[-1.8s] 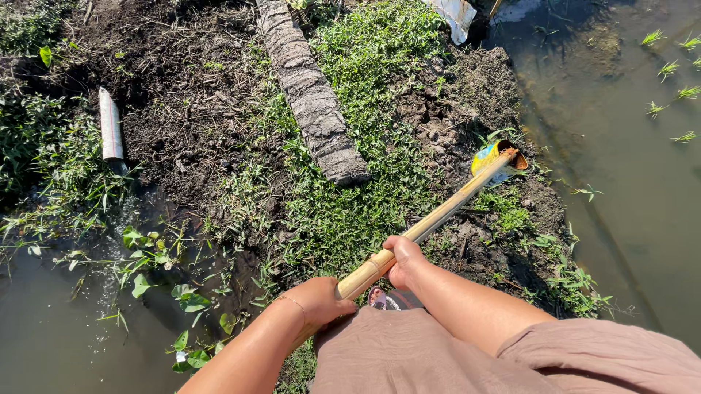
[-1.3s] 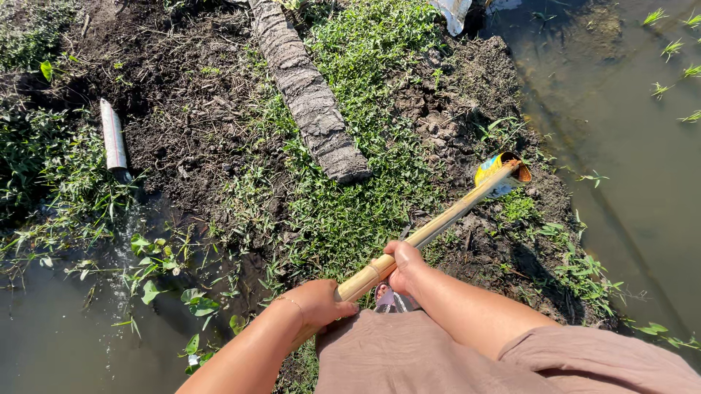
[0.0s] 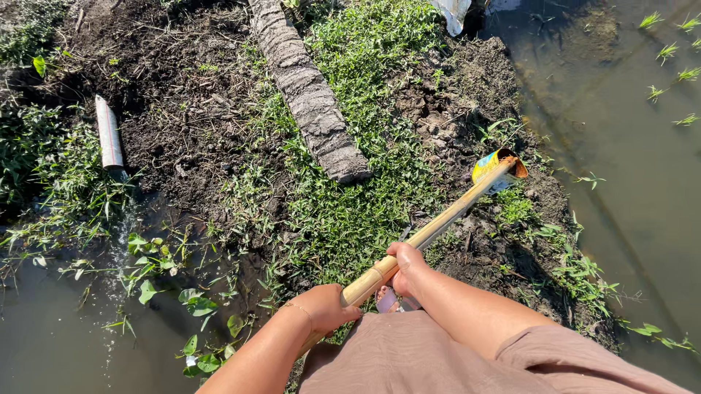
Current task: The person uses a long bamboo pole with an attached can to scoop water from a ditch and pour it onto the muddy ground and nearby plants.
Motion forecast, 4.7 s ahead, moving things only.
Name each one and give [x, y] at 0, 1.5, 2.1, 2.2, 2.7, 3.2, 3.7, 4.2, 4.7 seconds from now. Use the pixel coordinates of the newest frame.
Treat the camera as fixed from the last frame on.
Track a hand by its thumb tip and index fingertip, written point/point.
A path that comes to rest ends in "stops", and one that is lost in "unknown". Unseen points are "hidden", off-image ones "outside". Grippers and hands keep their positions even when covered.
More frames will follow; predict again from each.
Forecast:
long bamboo pole with yellow and blue can attached: [379, 274] [362, 199] [370, 147] [371, 141] [372, 131] [376, 129] [375, 129] [366, 131] [353, 120]
left hand: [359, 317]/[344, 310] [344, 232]/[330, 232] [357, 175]/[342, 177] [358, 169]/[344, 173] [361, 157]/[349, 160] [362, 150]/[352, 156] [363, 149]/[352, 156] [356, 156]/[344, 162] [345, 150]/[331, 151]
right hand: [390, 249]/[390, 254] [369, 179]/[373, 185] [375, 128]/[378, 135] [375, 123]/[379, 131] [377, 114]/[380, 120] [382, 111]/[386, 120] [381, 111]/[385, 120] [371, 112]/[376, 119] [360, 101]/[365, 109]

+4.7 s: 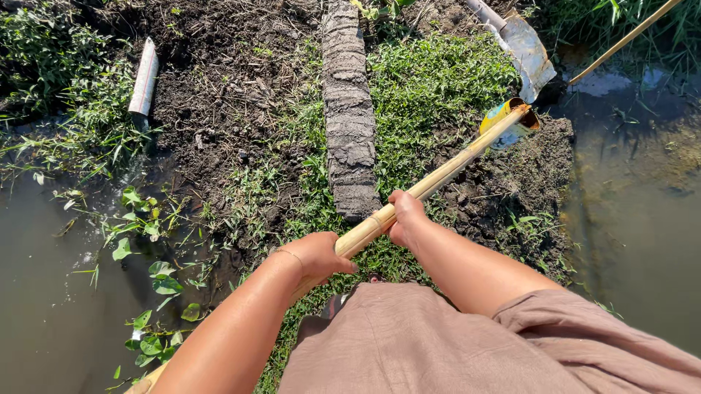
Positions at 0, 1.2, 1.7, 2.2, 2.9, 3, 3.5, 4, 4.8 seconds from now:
long bamboo pole with yellow and blue can attached: [377, 223] [335, 223] [326, 231] [321, 241] [324, 240] [322, 241] [319, 234] [317, 233] [328, 247]
left hand: [356, 272]/[343, 258] [245, 280]/[236, 263] [229, 288]/[222, 276] [229, 308]/[220, 293] [230, 303]/[222, 292] [230, 304]/[220, 294] [225, 300]/[215, 285] [229, 300]/[221, 282] [256, 320]/[247, 296]
right hand: [391, 196]/[394, 202] [394, 182]/[395, 186] [385, 185]/[385, 191] [376, 192]/[377, 196] [381, 192]/[383, 198] [380, 192]/[383, 198] [376, 187]/[381, 193] [375, 184]/[379, 191] [381, 195]/[386, 201]

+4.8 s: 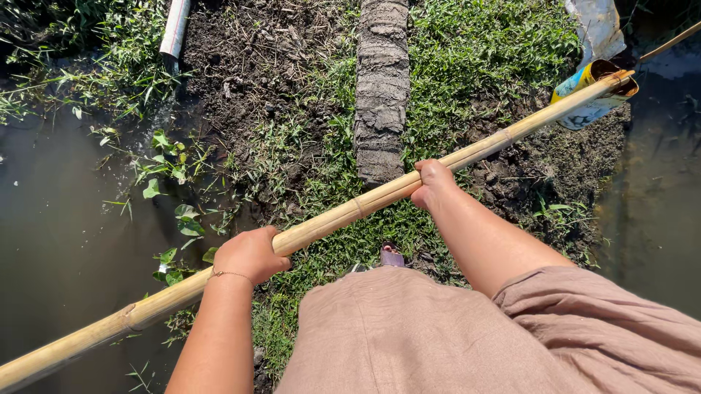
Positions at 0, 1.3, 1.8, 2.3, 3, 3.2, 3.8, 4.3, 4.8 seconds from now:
long bamboo pole with yellow and blue can attached: [359, 207] [364, 210] [364, 209] [365, 211] [364, 213] [367, 213] [377, 214] [382, 215] [383, 217]
left hand: [286, 266]/[278, 243] [317, 257]/[307, 239] [319, 256]/[307, 237] [320, 258]/[307, 239] [319, 258]/[308, 242] [320, 257]/[310, 241] [329, 261]/[318, 244] [336, 265]/[326, 247] [334, 266]/[324, 248]
right hand: [419, 163]/[421, 170] [422, 164]/[424, 170] [420, 165]/[422, 172] [421, 167]/[421, 175] [420, 166]/[422, 172] [424, 168]/[428, 174] [434, 164]/[437, 169] [440, 166]/[442, 170] [440, 173]/[442, 176]

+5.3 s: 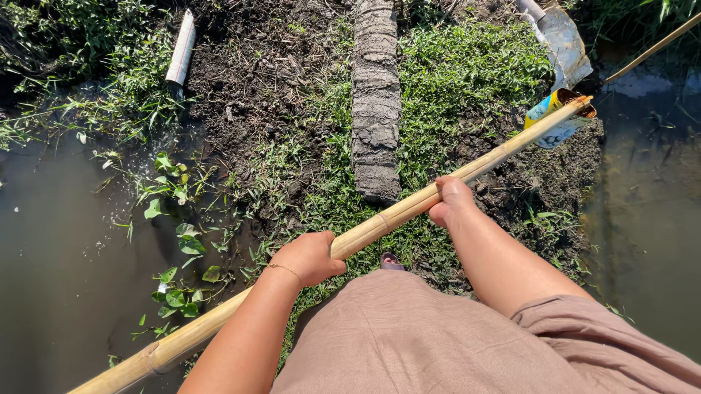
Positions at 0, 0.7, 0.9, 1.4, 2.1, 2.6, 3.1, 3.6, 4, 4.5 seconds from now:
long bamboo pole with yellow and blue can attached: [384, 221] [393, 206] [394, 206] [393, 208] [391, 214] [393, 209] [399, 206] [400, 210] [397, 214] [388, 220]
left hand: [341, 268]/[329, 254] [351, 252]/[338, 237] [351, 252]/[339, 238] [351, 253]/[337, 239] [349, 259]/[335, 244] [352, 258]/[338, 242] [360, 257]/[345, 241] [358, 260]/[344, 244] [357, 264]/[341, 247] [348, 276]/[333, 260]
right hand: [439, 176]/[439, 179] [445, 164]/[447, 167] [447, 164]/[449, 167] [448, 169]/[447, 172] [444, 176]/[445, 179] [446, 169]/[447, 171] [453, 165]/[452, 167] [453, 168]/[452, 170] [448, 170]/[448, 174] [436, 173]/[439, 176]

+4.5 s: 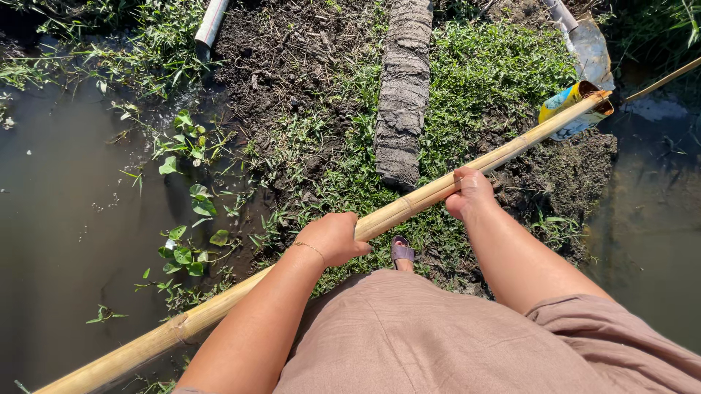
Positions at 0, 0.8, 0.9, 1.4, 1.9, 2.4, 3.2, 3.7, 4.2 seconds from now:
long bamboo pole with yellow and blue can attached: [407, 206] [335, 253] [319, 265] [224, 327] [136, 353] [74, 361] [115, 310] [135, 283] [140, 284]
left hand: [367, 252]/[352, 235] [302, 325]/[291, 313] [290, 342]/[281, 330] outside/[227, 386] outside [117, 376]/[109, 390] [137, 322]/[111, 337] [152, 296]/[132, 308] [163, 293]/[166, 299]
right hand: [458, 168]/[460, 171] [377, 194]/[380, 197] [358, 196]/[360, 201] [295, 220]/[299, 218] [269, 216]/[274, 218] [281, 206]/[286, 208] [293, 199]/[299, 197] [304, 204]/[307, 205] [285, 204]/[289, 206]

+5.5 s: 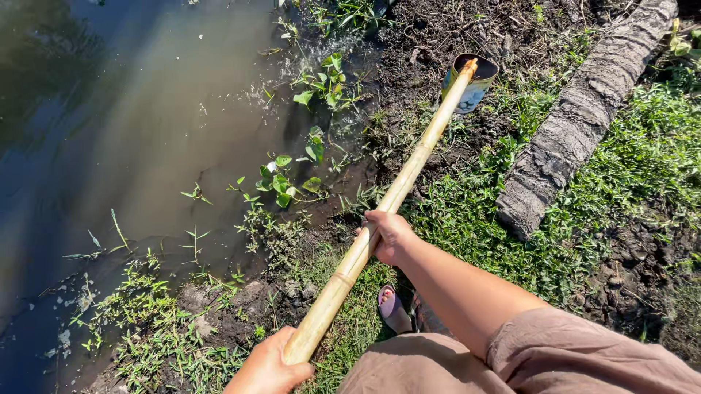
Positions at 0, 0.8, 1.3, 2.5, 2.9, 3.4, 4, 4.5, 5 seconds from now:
long bamboo pole with yellow and blue can attached: [350, 268] [356, 388] outside outside outside outside outside outside outside
left hand: [307, 368]/[304, 348] outside outside outside outside outside outside outside outside
right hand: [365, 212]/[368, 217] [386, 321]/[388, 325] [392, 359]/[395, 361] [369, 349]/[375, 350] [361, 343]/[368, 343] [358, 340]/[365, 338] [367, 339]/[375, 337] [366, 336]/[370, 337] [363, 346]/[369, 345]

